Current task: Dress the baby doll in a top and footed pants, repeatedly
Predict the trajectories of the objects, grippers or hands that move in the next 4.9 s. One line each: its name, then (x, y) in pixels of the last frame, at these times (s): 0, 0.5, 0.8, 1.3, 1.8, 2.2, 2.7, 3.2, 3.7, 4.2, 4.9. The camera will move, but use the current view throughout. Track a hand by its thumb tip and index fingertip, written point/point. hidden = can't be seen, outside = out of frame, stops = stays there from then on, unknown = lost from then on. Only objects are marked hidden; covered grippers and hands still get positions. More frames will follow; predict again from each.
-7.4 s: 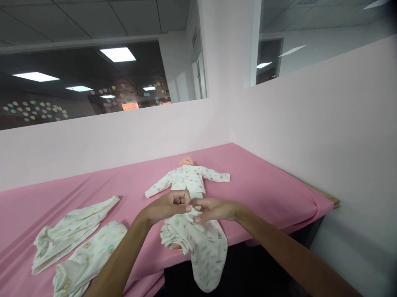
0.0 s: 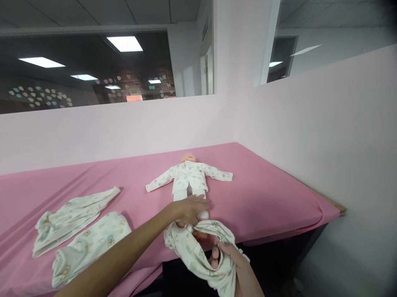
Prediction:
white baby pants with green print: (202, 252) (204, 252) (209, 251) (213, 240) (211, 236) (210, 229) (210, 229) (211, 228) (211, 224) (214, 222) (209, 218)
left hand: (196, 222)/(212, 214) (207, 228)/(217, 217) (222, 221)/(221, 209) (209, 222)/(220, 219) (214, 215)/(214, 210) (211, 234)/(216, 229) (207, 221)/(210, 230) (204, 220)/(206, 227) (209, 217)/(212, 222) (221, 235)/(217, 229) (208, 217)/(212, 217)
right hand: (219, 240)/(215, 246) (216, 244)/(208, 245) (218, 245)/(214, 258) (226, 220)/(224, 217) (219, 207)/(211, 209) (218, 209)/(213, 216) (215, 210)/(211, 212) (211, 239)/(210, 225) (213, 229)/(216, 217) (236, 219)/(219, 212) (223, 220)/(214, 218)

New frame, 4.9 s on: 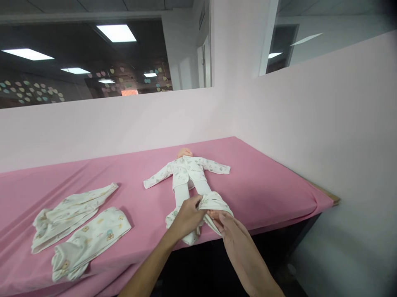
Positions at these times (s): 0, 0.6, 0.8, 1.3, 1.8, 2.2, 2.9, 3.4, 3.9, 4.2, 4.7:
white baby pants with green print: (206, 211) (202, 214) (202, 212) (200, 212) (198, 212) (194, 216) (193, 217) (194, 220) (193, 211) stops
left hand: (205, 210)/(209, 210) (199, 207)/(205, 198) (203, 224)/(203, 198) (192, 229)/(194, 206) (189, 234)/(189, 205) (172, 234)/(176, 206) (177, 217)/(176, 221) (179, 228)/(179, 216) (171, 216)/(169, 221) (171, 202)/(171, 206) (176, 218)/(176, 215)
right hand: (220, 212)/(211, 211) (217, 223)/(217, 220) (215, 224)/(213, 222) (210, 226)/(205, 217) (216, 210)/(213, 210) (220, 199)/(219, 207) (210, 188)/(205, 190) (215, 205)/(214, 205) (206, 182)/(208, 185) (209, 184)/(208, 190) (207, 194)/(203, 194)

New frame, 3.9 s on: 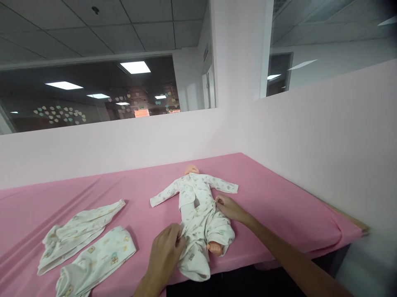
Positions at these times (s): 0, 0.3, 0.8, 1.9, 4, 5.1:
left hand: (180, 238)/(178, 244) (180, 222)/(179, 227) (184, 241)/(185, 238) (174, 213)/(174, 212) unknown
right hand: (215, 202)/(217, 205) (218, 204)/(217, 211) (216, 215)/(212, 215) (217, 207)/(214, 209) (202, 183)/(202, 183) (212, 192)/(213, 194)

